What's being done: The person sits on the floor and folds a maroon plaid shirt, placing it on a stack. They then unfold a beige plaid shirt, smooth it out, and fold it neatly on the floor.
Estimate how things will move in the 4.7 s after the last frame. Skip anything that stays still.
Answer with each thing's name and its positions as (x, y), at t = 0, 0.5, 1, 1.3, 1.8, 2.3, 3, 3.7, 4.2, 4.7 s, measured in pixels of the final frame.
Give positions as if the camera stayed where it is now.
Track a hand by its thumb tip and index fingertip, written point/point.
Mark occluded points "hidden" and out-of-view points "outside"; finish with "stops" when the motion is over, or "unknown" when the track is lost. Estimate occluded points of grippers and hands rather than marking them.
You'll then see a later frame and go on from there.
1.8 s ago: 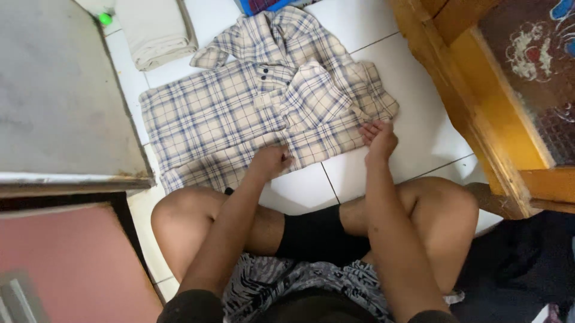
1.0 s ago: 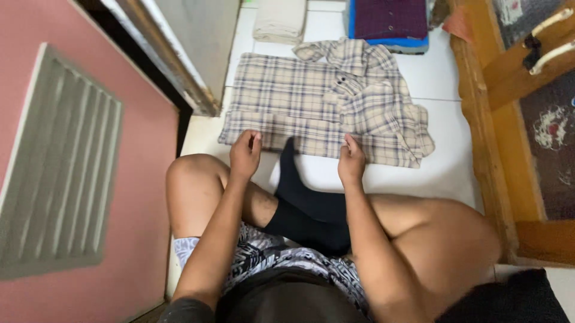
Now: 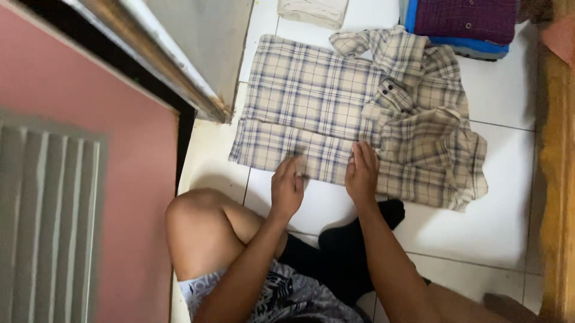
left hand: (299, 175)/(301, 156) (285, 148)/(285, 128) (241, 159)/(253, 158) (305, 155)/(313, 155) (327, 161)/(327, 150) (333, 155)/(323, 136) (268, 144)/(255, 134) (263, 136)/(248, 123) (287, 143)/(274, 125) (271, 138)/(253, 124)
right hand: (353, 161)/(355, 144) (348, 160)/(352, 140) (389, 156)/(389, 139) (382, 148)/(379, 126) (358, 154)/(364, 137) (353, 155)/(359, 135) (353, 153)/(362, 133) (335, 155)/(340, 134) stops

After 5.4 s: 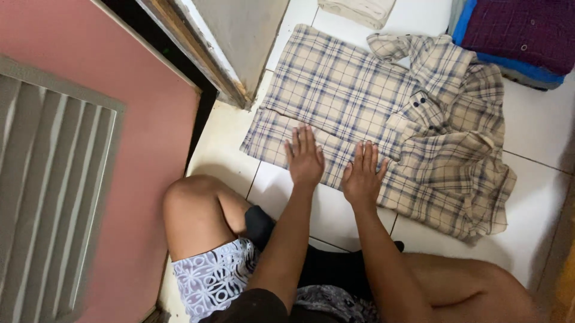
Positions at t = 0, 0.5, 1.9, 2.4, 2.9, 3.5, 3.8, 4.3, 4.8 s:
beige plaid shirt: (386, 127) (383, 126) (390, 133) (387, 135) (389, 132) (392, 134) (386, 134) (392, 141) (392, 141)
left hand: (320, 148)/(309, 128) (292, 135)/(275, 118) (311, 142)/(299, 120) (348, 178)/(351, 155) (351, 179)/(353, 156) (367, 204)/(377, 185) (366, 204)/(372, 185) (360, 193)/(360, 177) (344, 176)/(347, 173)
right hand: (350, 164)/(360, 144) (350, 166)/(360, 145) (348, 168)/(361, 149) (369, 180)/(369, 182) (439, 193)/(435, 192) (389, 202)/(386, 200) (391, 189)/(385, 195) (412, 191)/(406, 193) (406, 191)/(403, 186)

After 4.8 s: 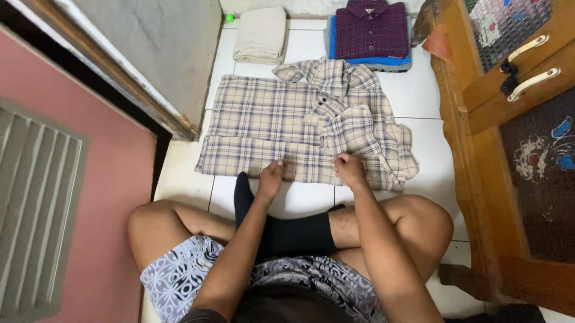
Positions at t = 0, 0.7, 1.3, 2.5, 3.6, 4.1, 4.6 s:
left hand: (282, 160)/(287, 161) (290, 148)/(300, 144) (284, 150)/(291, 146) (286, 95)/(289, 83) (226, 146)/(222, 142) (218, 152)/(210, 136) (221, 154)/(226, 148)
right hand: (334, 160)/(333, 159) (332, 154)/(329, 151) (361, 118)/(373, 110) (352, 140)/(352, 138) (331, 172)/(328, 168) (328, 176)/(327, 170) (324, 170)/(322, 163)

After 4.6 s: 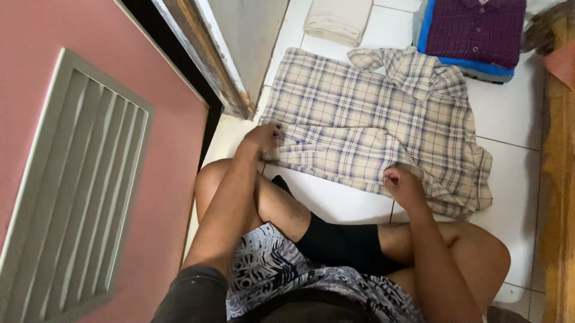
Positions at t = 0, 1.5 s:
beige plaid shirt: (376, 130) (352, 118)
left hand: (276, 144)/(280, 137) (262, 156)/(264, 153)
right hand: (385, 182)/(383, 173) (300, 153)/(298, 139)

